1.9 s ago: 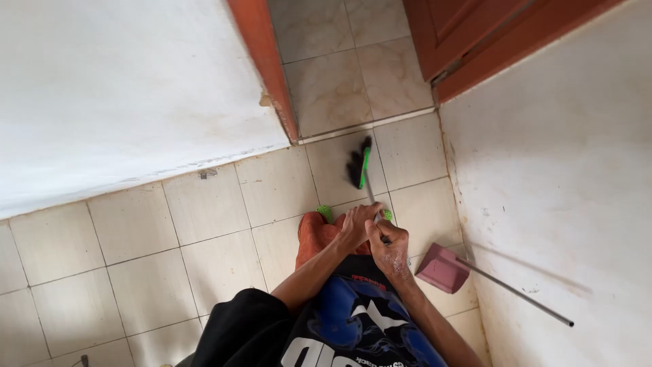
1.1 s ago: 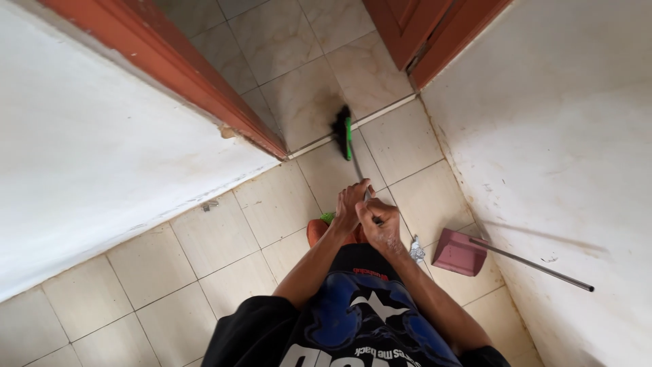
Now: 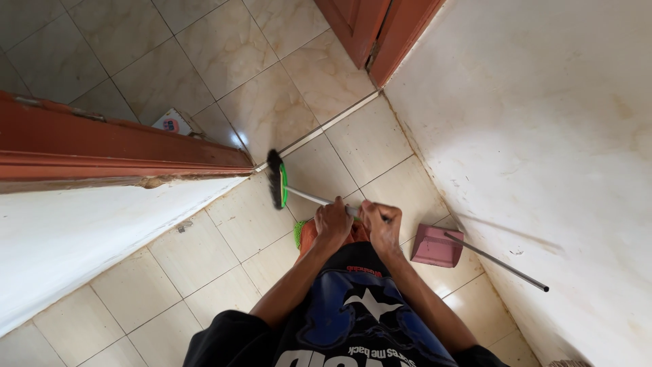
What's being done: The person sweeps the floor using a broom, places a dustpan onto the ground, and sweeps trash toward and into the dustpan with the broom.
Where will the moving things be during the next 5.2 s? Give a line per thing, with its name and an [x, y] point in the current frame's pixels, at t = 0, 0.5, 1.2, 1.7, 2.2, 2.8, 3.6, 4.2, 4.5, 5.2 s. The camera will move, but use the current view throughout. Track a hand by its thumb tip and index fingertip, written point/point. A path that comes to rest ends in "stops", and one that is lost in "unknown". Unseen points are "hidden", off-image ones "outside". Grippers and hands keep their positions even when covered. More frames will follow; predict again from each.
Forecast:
green broom with black bristles: [284, 187] [390, 143] [394, 121] outside outside [391, 33] [407, 75] [472, 181] [476, 177] [470, 170]
left hand: [349, 208]/[342, 210] [417, 195]/[412, 195] [405, 174]/[402, 167] [347, 71]/[346, 63] [353, 83]/[352, 81] [388, 117]/[382, 116] [402, 145]/[399, 142] [443, 229]/[442, 223] [447, 222]/[449, 216] [457, 212]/[450, 206]
right hand: [367, 200]/[372, 227] [425, 203]/[416, 222] [412, 170]/[406, 187] [356, 54]/[349, 82] [369, 54]/[357, 73] [402, 98]/[381, 113] [413, 138]/[406, 157] [461, 220]/[449, 234] [458, 228]/[461, 226] [445, 206]/[449, 216]

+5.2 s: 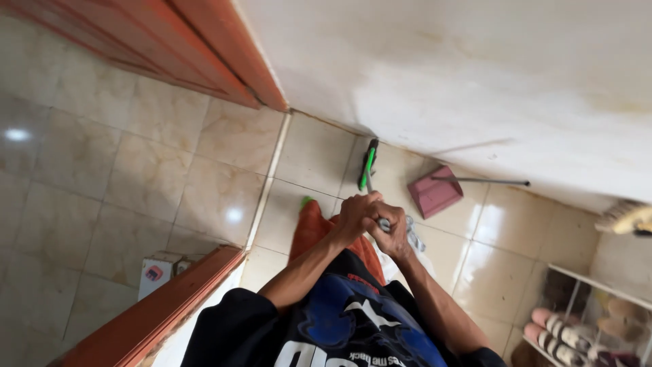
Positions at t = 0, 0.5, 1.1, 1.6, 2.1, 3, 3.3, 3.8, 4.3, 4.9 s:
green broom with black bristles: [368, 169] [260, 144] [239, 130] [286, 138] [347, 147] [410, 164] [386, 155] [390, 164] [309, 143] [261, 186]
left hand: [386, 209]/[379, 205] [322, 170]/[316, 167] [311, 165]/[305, 172] [338, 184]/[330, 189] [378, 197]/[378, 189] [428, 207]/[427, 198] [420, 206]/[414, 199] [415, 200]/[415, 196] [363, 171]/[360, 174] [339, 180]/[334, 179]
right hand: [365, 220]/[377, 224] [308, 181]/[307, 187] [301, 173]/[296, 181] [321, 188]/[318, 197] [373, 198]/[369, 202] [429, 207]/[425, 215] [431, 216]/[426, 223] [414, 203]/[416, 217] [363, 190]/[361, 195] [352, 181]/[361, 197]

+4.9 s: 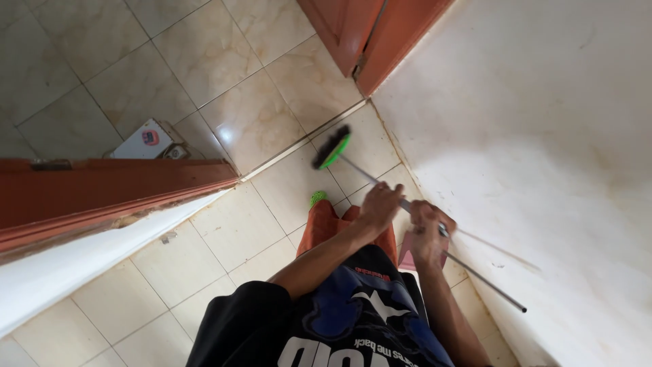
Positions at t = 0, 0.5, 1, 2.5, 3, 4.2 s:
green broom with black bristles: [337, 153] [311, 160] [362, 137] [218, 278] [207, 292] [118, 328]
left hand: [403, 199]/[397, 195] [370, 196]/[366, 188] [417, 167]/[413, 165] [279, 281]/[271, 279] [257, 291]/[258, 292] [205, 307]/[200, 307]
right hand: [425, 213]/[421, 230] [390, 198]/[392, 216] [434, 193]/[429, 199] [260, 328]/[272, 321] [247, 356]/[255, 347] outside/[219, 360]

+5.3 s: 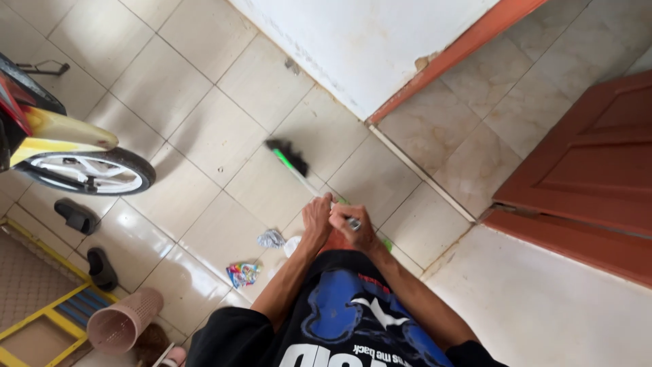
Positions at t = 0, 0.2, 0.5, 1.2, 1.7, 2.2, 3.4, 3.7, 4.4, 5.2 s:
green broom with black bristles: [288, 163] [279, 155] [323, 115] [354, 117] [378, 171] [373, 179] [539, 144] [499, 93] [531, 60] [529, 29]
left hand: [332, 208]/[331, 201] [335, 208]/[335, 201] [330, 180]/[329, 180] [353, 180]/[351, 179] [397, 221]/[389, 215] [376, 225]/[383, 217] [527, 205]/[534, 194] [489, 164]/[493, 157] [507, 141]/[515, 129] [514, 119]/[502, 105]
right hand: [333, 221]/[337, 225] [336, 223]/[344, 229] [298, 220]/[314, 218] [325, 218]/[344, 218] [387, 247]/[403, 255] [393, 238]/[400, 243] [578, 213]/[569, 224] [553, 182]/[545, 189] [587, 146]/[575, 157] [582, 108]/[568, 121]

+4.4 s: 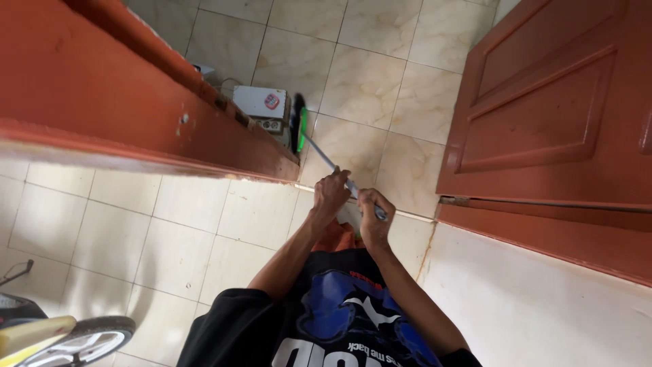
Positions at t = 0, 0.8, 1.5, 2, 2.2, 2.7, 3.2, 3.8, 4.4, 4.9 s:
green broom with black bristles: [303, 131] [295, 102] [370, 115] [418, 167] [435, 173] [433, 58] [513, 110] [483, 140] [468, 152] [472, 284]
left hand: [345, 187]/[348, 174] [348, 161]/[335, 152] [369, 175]/[378, 167] [402, 224]/[408, 222] [416, 224]/[423, 219] [416, 138]/[415, 128] [484, 162]/[489, 153] [454, 193]/[454, 187] [420, 203]/[421, 201] [411, 281]/[414, 279]
right hand: [366, 196]/[363, 209] [350, 161]/[347, 176] [375, 177]/[371, 183] [408, 231]/[397, 236] [421, 220]/[413, 233] [436, 145]/[432, 155] [525, 161]/[506, 167] [502, 183]/[481, 190] [442, 209]/[424, 215] [426, 264]/[406, 274]

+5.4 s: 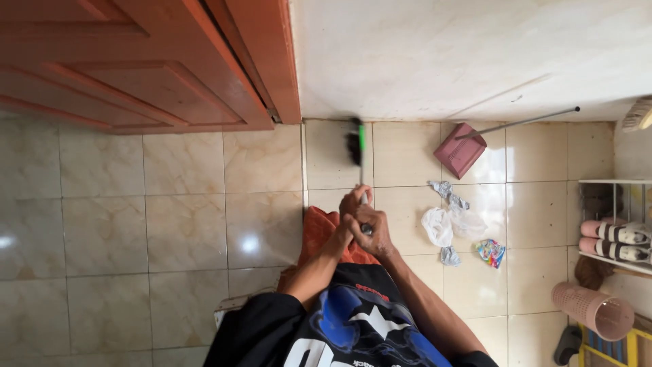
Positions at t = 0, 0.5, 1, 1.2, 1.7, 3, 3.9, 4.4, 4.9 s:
green broom with black bristles: [360, 148] [322, 159] [382, 186] [351, 211] [363, 248] [375, 354] outside outside outside
left hand: [374, 195]/[369, 191] [374, 203]/[366, 199] [424, 216]/[414, 212] [403, 217]/[396, 217] [426, 241]/[415, 238] [430, 343]/[418, 338] outside outside outside
right hand: [350, 217]/[362, 227] [381, 221]/[385, 233] [443, 239]/[448, 250] [435, 235]/[440, 245] [478, 263]/[478, 280] outside outside outside outside

